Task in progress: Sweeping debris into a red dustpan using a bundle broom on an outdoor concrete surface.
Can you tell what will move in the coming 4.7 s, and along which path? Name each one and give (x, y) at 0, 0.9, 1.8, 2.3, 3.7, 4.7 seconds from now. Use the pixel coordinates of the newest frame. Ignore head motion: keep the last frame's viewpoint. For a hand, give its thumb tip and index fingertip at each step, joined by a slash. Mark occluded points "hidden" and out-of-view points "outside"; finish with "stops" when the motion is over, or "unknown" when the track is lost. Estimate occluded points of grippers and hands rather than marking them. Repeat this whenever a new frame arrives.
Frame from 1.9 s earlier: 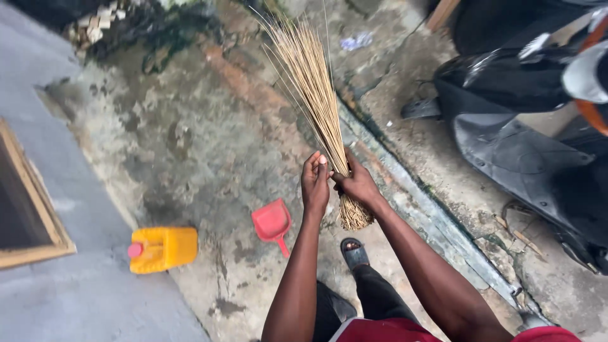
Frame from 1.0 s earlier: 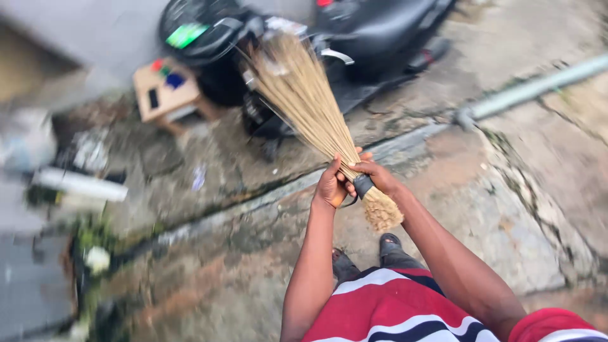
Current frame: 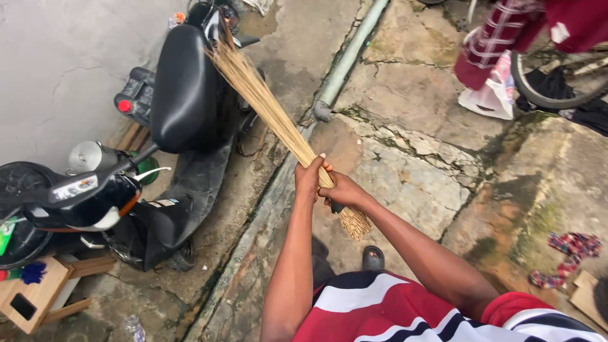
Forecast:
straw bundle broom: (287, 135) (278, 3) outside outside outside outside
left hand: (321, 155)/(322, 160) (288, 20)/(289, 24) outside outside outside outside
right hand: (320, 194)/(320, 186) (286, 36)/(286, 36) outside outside outside outside

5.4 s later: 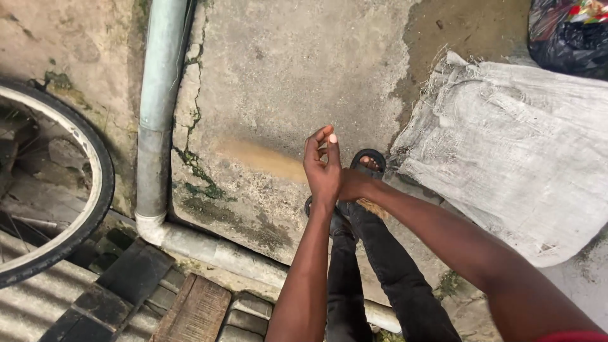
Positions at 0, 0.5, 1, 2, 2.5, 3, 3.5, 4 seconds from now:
straw bundle broom: (290, 168) (376, 55) (391, 21) outside (305, 41) outside outside outside
left hand: (330, 137)/(327, 127) (344, 123)/(342, 114) (350, 108)/(348, 100) outside outside outside outside outside
right hand: (347, 193)/(339, 179) (378, 107)/(383, 83) (394, 52)/(403, 24) (351, 54)/(369, 30) (252, 18)/(248, 26) outside outside outside

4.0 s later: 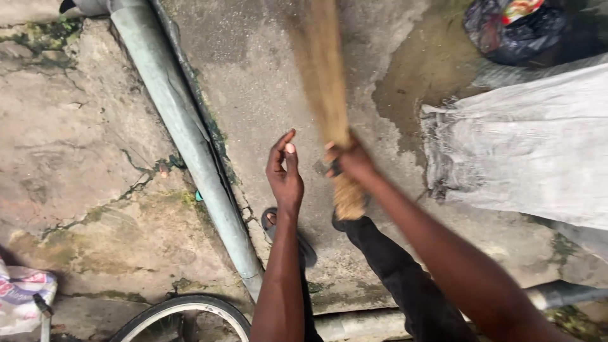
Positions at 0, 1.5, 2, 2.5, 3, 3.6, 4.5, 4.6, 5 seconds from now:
straw bundle broom: (331, 100) (335, 54) (423, 42) (376, 52) (333, 53) (204, 28) (83, 174) (152, 218) (50, 85)
left hand: (292, 147)/(293, 134) (274, 97)/(279, 82) (375, 93)/(381, 79) (382, 72)/(385, 59) (281, 97)/(284, 86) (114, 71)/(146, 46) (31, 203)/(48, 179) (31, 211)/(44, 189) (79, 198)/(88, 180)
right hand: (329, 149)/(334, 137) (325, 96)/(331, 92) (410, 66)/(409, 70) (362, 121)/(382, 99) (325, 96)/(340, 77) (224, 89)/(224, 89) (146, 199)/(141, 179) (181, 209)/(177, 205) (86, 104)/(52, 74)

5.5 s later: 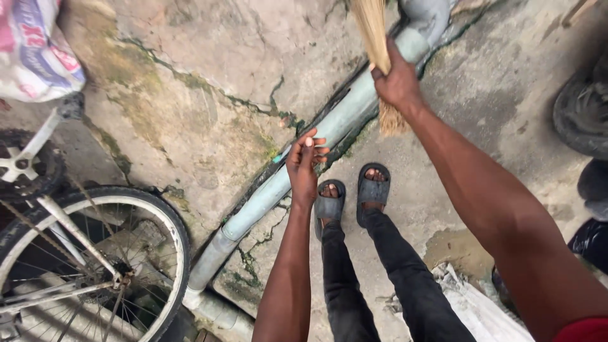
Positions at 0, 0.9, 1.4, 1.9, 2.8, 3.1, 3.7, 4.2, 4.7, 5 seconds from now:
straw bundle broom: (376, 38) outside outside outside outside outside outside hidden outside outside
left hand: (308, 141)/(315, 132) outside outside outside unknown
right hand: (367, 76)/(376, 46) outside outside outside outside outside outside unknown

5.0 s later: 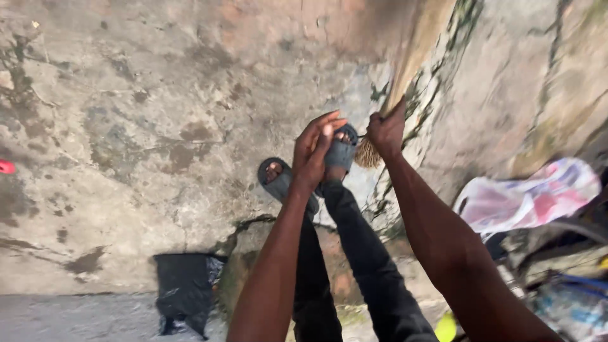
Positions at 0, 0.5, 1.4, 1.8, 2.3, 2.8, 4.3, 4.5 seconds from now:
straw bundle broom: (409, 66) (329, 85) (381, 67) (204, 89) (290, 56) (276, 63) (103, 30) outside
left hand: (328, 130)/(336, 116) (374, 122)/(382, 110) (302, 127)/(311, 113) (234, 134)/(247, 118) (216, 150)/(226, 133) (179, 159)/(189, 140) (37, 108)/(42, 85) (44, 131)/(46, 111)
right hand: (372, 114)/(399, 92) (329, 166)/(349, 133) (358, 84)/(397, 65) (245, 137)/(248, 111) (288, 93)/(301, 70) (281, 117)/(296, 79) (172, 86)/(146, 34) (162, 20)/outside

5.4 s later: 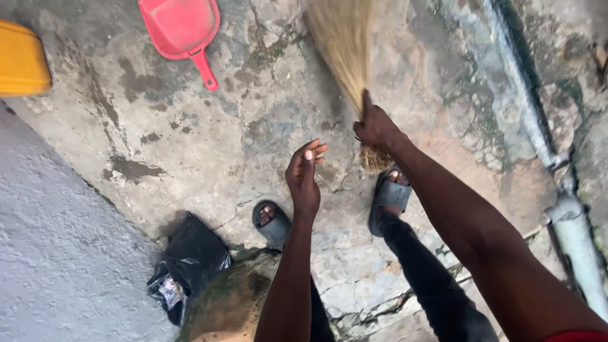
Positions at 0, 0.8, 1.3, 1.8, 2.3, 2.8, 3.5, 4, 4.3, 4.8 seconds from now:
straw bundle broom: (353, 76) (275, 123) (281, 124) (290, 15) outside (226, 28) (303, 104) (317, 132) (344, 107) (341, 125)
red plastic dustpan: (183, 24) (183, 24) (183, 24) (183, 24) (176, 31) (204, 141) (253, 216) (266, 185) (269, 160) (274, 151)
left hand: (307, 154)/(315, 143) (244, 170)/(256, 164) (207, 167)/(222, 156) (200, 122)/(199, 116) (231, 80)/(218, 84) (264, 159)/(261, 166) (296, 242)/(288, 244) (296, 223)/(282, 217) (287, 211)/(270, 201) (302, 200)/(284, 194)
right hand: (357, 125)/(370, 89) (255, 170)/(281, 160) (256, 170)/(285, 154) (287, 69)/(312, 29) outside (254, 27)/(230, 8) (350, 126)/(320, 95) (351, 160)/(336, 131) (365, 144)/(366, 110) (387, 164)/(372, 124)

